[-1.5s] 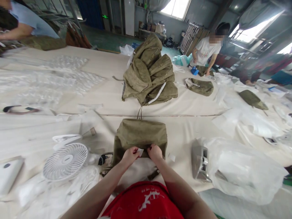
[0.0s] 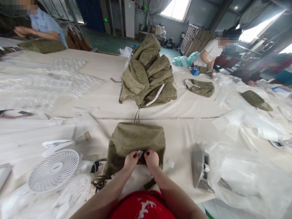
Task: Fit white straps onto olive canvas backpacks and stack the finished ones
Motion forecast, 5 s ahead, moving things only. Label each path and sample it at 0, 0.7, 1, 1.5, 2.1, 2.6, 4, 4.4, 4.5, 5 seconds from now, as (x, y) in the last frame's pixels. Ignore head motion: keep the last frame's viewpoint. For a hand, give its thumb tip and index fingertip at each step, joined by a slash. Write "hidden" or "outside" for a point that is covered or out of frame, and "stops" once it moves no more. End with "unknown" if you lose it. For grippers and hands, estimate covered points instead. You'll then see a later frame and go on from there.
piece of clear tape: hidden hidden hidden hidden hidden hidden hidden hidden (211, 185) (212, 195)
right hand: (146, 153)/(145, 155) (146, 157)/(145, 158) (149, 156)/(147, 157) (149, 154)/(146, 155) (147, 151)/(147, 155) (147, 153)/(147, 157) (161, 160)/(160, 163) (217, 184)/(214, 182) (211, 186)/(208, 185) (213, 196)/(211, 201)

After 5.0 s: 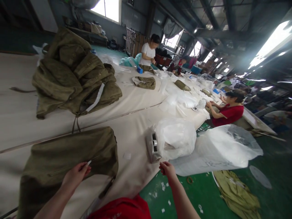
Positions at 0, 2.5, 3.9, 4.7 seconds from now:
small white wrapping piece: (89, 162) (81, 169) (82, 168) (84, 167)
piece of clear tape: (160, 161) (83, 169) hidden hidden
left hand: (88, 165)/(89, 164) (77, 174)/(81, 169) (77, 178)/(84, 168) (80, 173)/(84, 169)
right hand: (160, 162)/(160, 166) (84, 168)/(85, 172) (80, 171)/(78, 175) (84, 170)/(85, 171)

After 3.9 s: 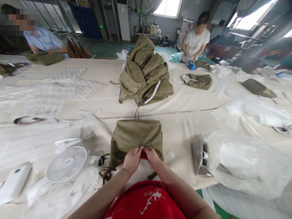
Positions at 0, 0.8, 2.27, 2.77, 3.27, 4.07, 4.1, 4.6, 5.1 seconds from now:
small white wrapping piece: (142, 147) (143, 147) (149, 145) hidden hidden hidden hidden hidden hidden
left hand: (139, 153)/(143, 148) (141, 150)/(143, 149) (149, 143)/(148, 145) (150, 142)/(151, 141) (145, 148)/(145, 133) (140, 149)/(135, 134) (140, 149)/(135, 134) (139, 150)/(133, 134) (124, 142)/(120, 136)
right hand: (142, 149)/(140, 151) (144, 149)/(144, 150) (151, 147)/(148, 147) (151, 146)/(148, 148) unknown

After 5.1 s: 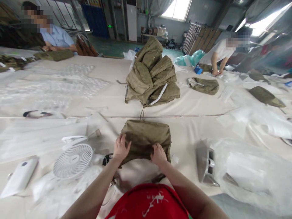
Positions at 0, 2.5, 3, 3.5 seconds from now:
olive canvas bag: (145, 139) (159, 135) stops

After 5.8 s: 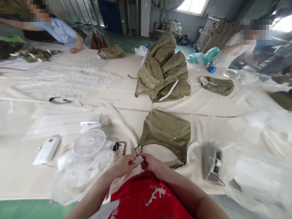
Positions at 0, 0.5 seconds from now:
white strap: (138, 160) (122, 165)
left hand: (136, 162)/(132, 165) (126, 165)/(117, 169)
right hand: (137, 153)/(139, 158) (142, 147)/(141, 150)

